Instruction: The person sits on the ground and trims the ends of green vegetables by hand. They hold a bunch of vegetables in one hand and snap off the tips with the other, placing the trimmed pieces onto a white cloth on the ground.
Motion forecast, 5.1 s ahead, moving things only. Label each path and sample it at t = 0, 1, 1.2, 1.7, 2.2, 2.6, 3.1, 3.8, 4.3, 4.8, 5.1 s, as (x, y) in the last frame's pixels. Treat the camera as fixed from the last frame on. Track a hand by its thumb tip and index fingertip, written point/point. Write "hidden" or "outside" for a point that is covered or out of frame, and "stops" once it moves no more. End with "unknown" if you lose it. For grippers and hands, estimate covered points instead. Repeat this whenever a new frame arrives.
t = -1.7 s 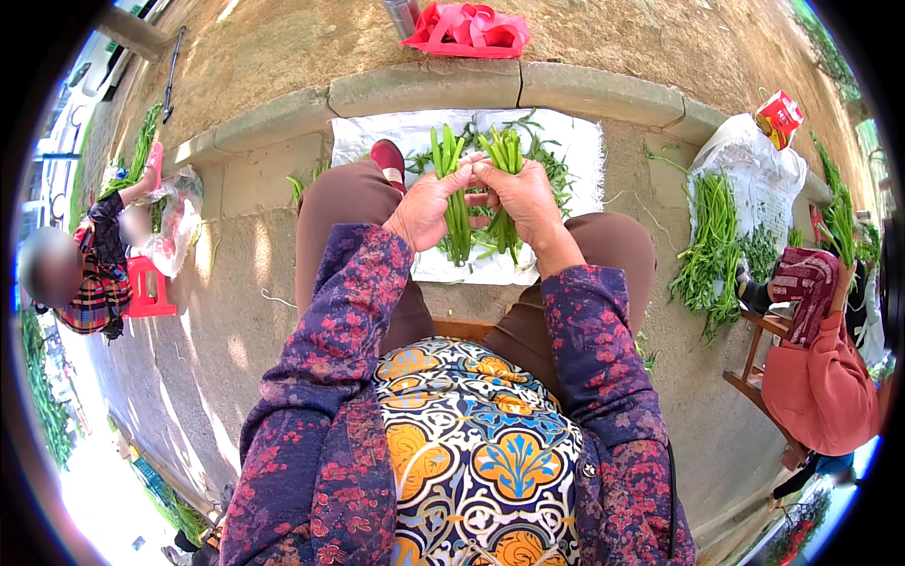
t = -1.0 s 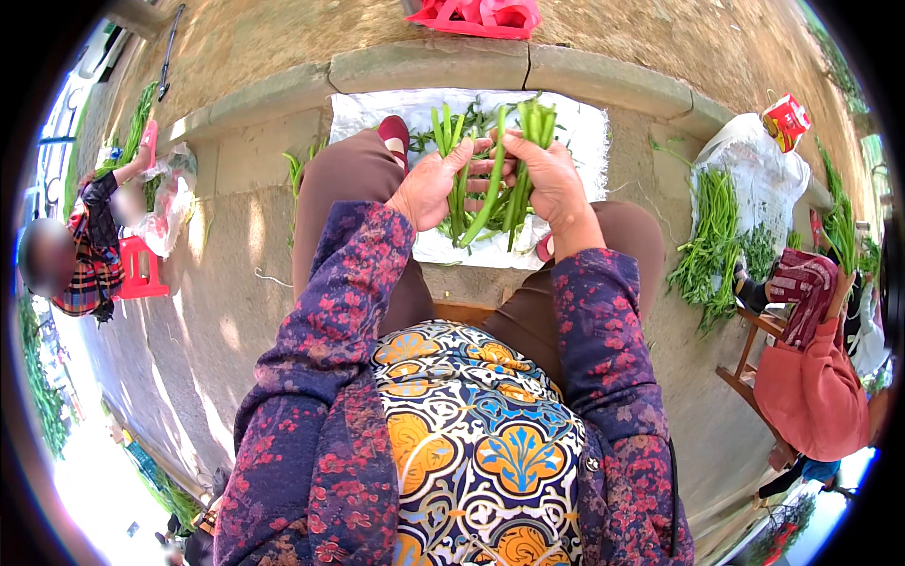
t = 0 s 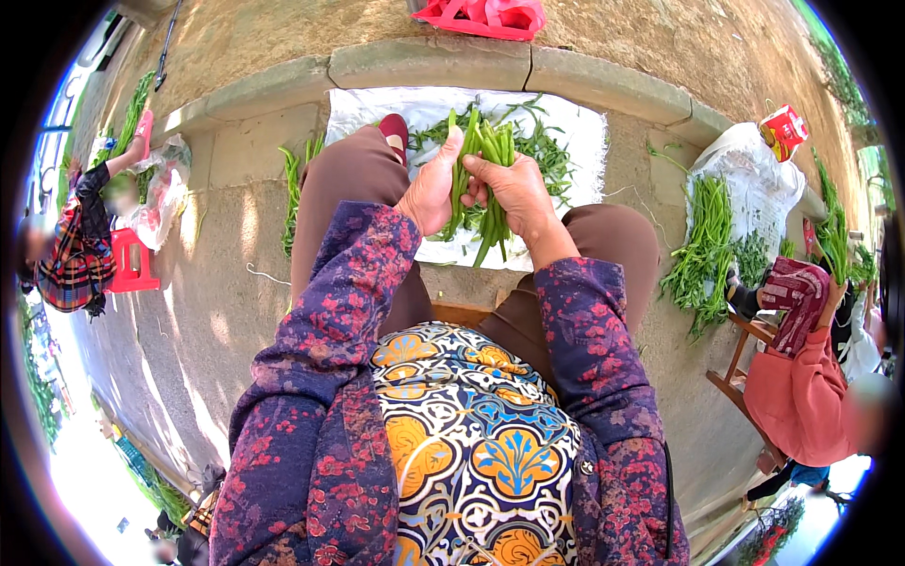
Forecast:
bunch of green vegetable stalks: (495, 177) (515, 175) (540, 170) (604, 180) (605, 182) (581, 173) (575, 174) (599, 166) (619, 168) (611, 169) (588, 169)
small bunch of green vegetable stalks: (457, 170) (459, 154) (450, 156) (424, 153) (465, 167) (488, 185) (493, 192) (475, 172) (432, 159) (458, 166) (481, 185)
left hand: (457, 131)/(488, 157) (476, 145)/(492, 147) (466, 143)/(480, 153) (460, 152)/(452, 155) (503, 179)/(501, 175) (523, 202)/(510, 178) (520, 202)/(515, 197) (498, 186)/(496, 190) (460, 163)/(455, 165) (491, 173)/(490, 172) (515, 198)/(512, 196)
right hand: (467, 158)/(470, 163) (501, 143)/(492, 144) (535, 131)/(520, 131) (649, 130)/(624, 131) (668, 134)/(652, 138) (644, 124)/(624, 129) (626, 120)/(609, 125) (660, 127)/(641, 129) (687, 140)/(673, 137) (668, 131)/(651, 131) (650, 125)/(631, 126)

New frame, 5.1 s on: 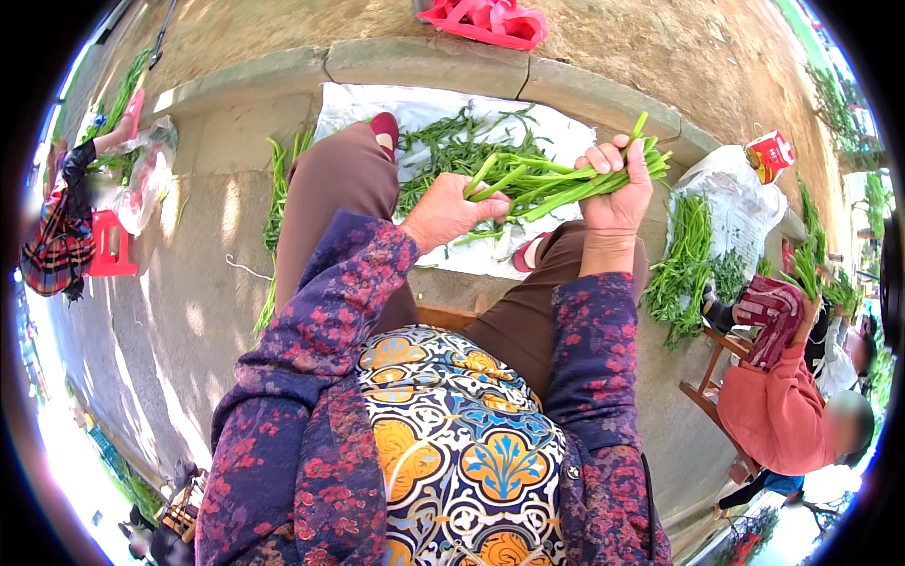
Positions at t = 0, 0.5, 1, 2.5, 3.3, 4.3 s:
bunch of green vegetable stalks: (580, 183) (590, 182) (585, 180) (521, 165) (556, 168) (532, 169)
small bunch of green vegetable stalks: (474, 191) (462, 189) (442, 171) (460, 136) (428, 128) (469, 151)
left hand: (506, 206)/(503, 204) (488, 201)/(486, 206) (468, 176)/(468, 182) (480, 126)/(493, 131) (468, 133)/(467, 132) (505, 172)/(504, 176)
right hand: (644, 144)/(625, 144) (639, 143)/(619, 144) (631, 148)/(609, 147) (512, 129)/(509, 127) (571, 127)/(556, 121) (517, 146)/(513, 142)

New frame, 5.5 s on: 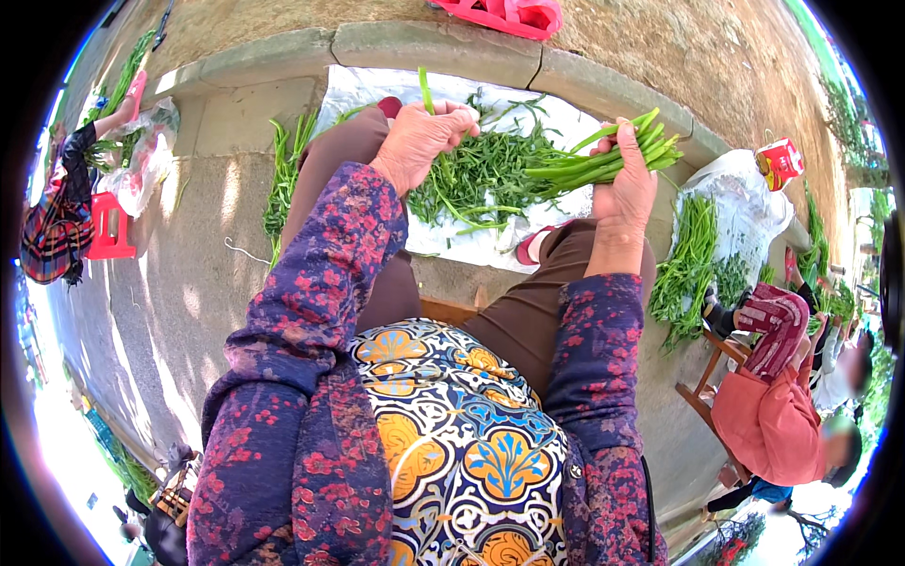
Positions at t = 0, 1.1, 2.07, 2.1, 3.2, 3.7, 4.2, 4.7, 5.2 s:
bunch of green vegetable stalks: (601, 164) (564, 169) (563, 150) (562, 151) (618, 162) (597, 169) (539, 162) (513, 158) (546, 163)
small bunch of green vegetable stalks: (430, 113) (479, 148) (443, 128) (444, 130) (430, 115) (450, 125) (470, 146) hidden hidden
left hand: (473, 116)/(474, 119) (521, 168)/(518, 173) (483, 139)/(486, 144) (484, 138)/(488, 143) (475, 117)/(476, 113) (466, 89)/(486, 98) (467, 83)/(505, 113) (498, 115)/(522, 143) (513, 175)/(511, 162)
right hand: (624, 125)/(623, 125) (569, 127)/(571, 131) (546, 123)/(548, 122) (549, 123)/(547, 120) (663, 141)/(651, 134) (622, 128)/(612, 129) (518, 135)/(511, 131) (487, 139)/(486, 148) (560, 124)/(553, 123)

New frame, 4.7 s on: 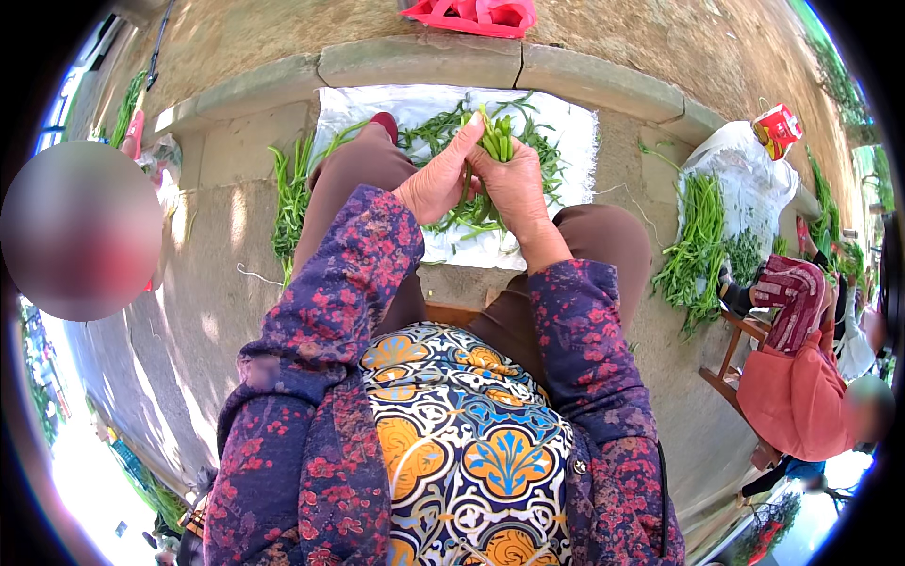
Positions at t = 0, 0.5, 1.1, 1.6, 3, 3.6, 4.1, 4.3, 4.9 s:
bunch of green vegetable stalks: (495, 156) (528, 157) (513, 156) (550, 156) (542, 157) (590, 144) (603, 151) (578, 153) (558, 157)
left hand: (473, 116)/(503, 141) (497, 172)/(494, 160) (492, 170)/(481, 163) (494, 207)/(492, 180) (473, 181)/(474, 188) (449, 157)/(450, 163) (453, 150)/(443, 143) (489, 181)/(473, 166) (479, 180)/(476, 175)
right hand: (467, 141)/(468, 150) (536, 116)/(530, 116) (502, 131)/(501, 129) (574, 115)/(567, 120) (559, 110)/(555, 115) (640, 117)/(628, 123) (658, 137)/(647, 139) (627, 128)/(615, 133) (599, 123)/(592, 121)

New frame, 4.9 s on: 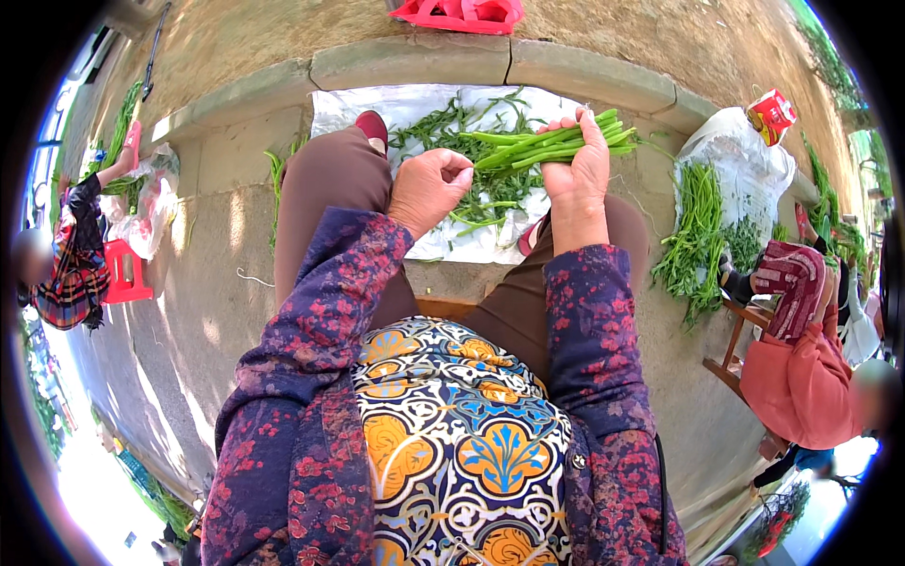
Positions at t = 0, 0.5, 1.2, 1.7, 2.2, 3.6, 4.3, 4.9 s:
bunch of green vegetable stalks: (546, 147) (543, 137) (550, 155) (488, 170) (479, 168) (366, 175) (380, 179) (363, 190)
left hand: (468, 173)/(465, 169) (428, 148)/(431, 148) (381, 113)/(374, 98) (489, 181)/(470, 113) (494, 200)/(494, 139) (370, 158)/(382, 135) (399, 168)/(399, 152) (360, 156)/(369, 142)
right hand: (585, 112)/(578, 110) (586, 101)/(575, 100) (555, 113)/(552, 117) (483, 131)/(471, 131) (447, 144)/(469, 133) (423, 172)/(423, 160) (443, 169)/(445, 171) (414, 202)/(401, 194)

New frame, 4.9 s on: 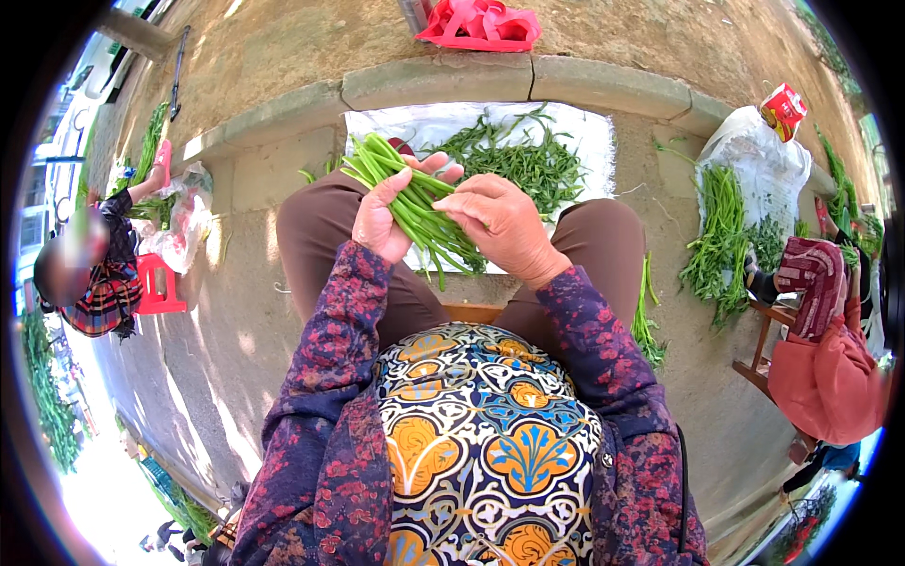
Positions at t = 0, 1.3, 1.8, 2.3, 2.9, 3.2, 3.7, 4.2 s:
bunch of green vegetable stalks: (410, 202) (392, 196) (371, 213) (395, 204) (406, 203) (415, 200) (365, 192) (355, 182)
left hand: (406, 172)/(413, 159) (365, 160)/(370, 155) (325, 163)/(343, 163) (377, 156)/(394, 162) (396, 157)/(410, 163) (418, 158)/(421, 171) (338, 160)/(341, 144) (326, 156)/(321, 146)
right hand: (459, 213)/(447, 205) (542, 176)/(540, 178) (528, 179)/(529, 170) (454, 224)/(453, 216) (457, 221)/(457, 214) (470, 210)/(473, 209) (550, 160)/(547, 163) (561, 160)/(559, 153)

